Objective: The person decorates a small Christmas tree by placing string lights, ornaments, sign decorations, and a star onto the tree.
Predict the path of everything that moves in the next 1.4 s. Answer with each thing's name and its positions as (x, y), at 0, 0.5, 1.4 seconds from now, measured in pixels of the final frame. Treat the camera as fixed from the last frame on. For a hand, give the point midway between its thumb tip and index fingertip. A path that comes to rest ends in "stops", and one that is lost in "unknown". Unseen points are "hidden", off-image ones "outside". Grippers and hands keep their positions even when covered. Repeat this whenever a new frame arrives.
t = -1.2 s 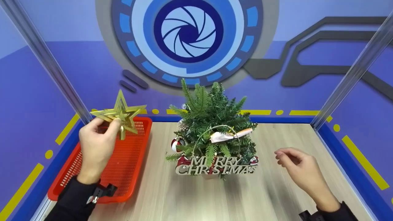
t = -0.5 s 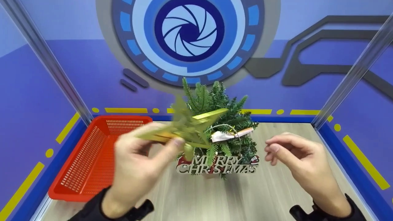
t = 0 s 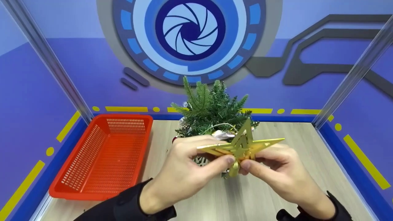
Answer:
gold star tree topper: (241, 149) (254, 132) hidden
left hand: (238, 158) (232, 140) unknown
right hand: (246, 165) (256, 147) unknown

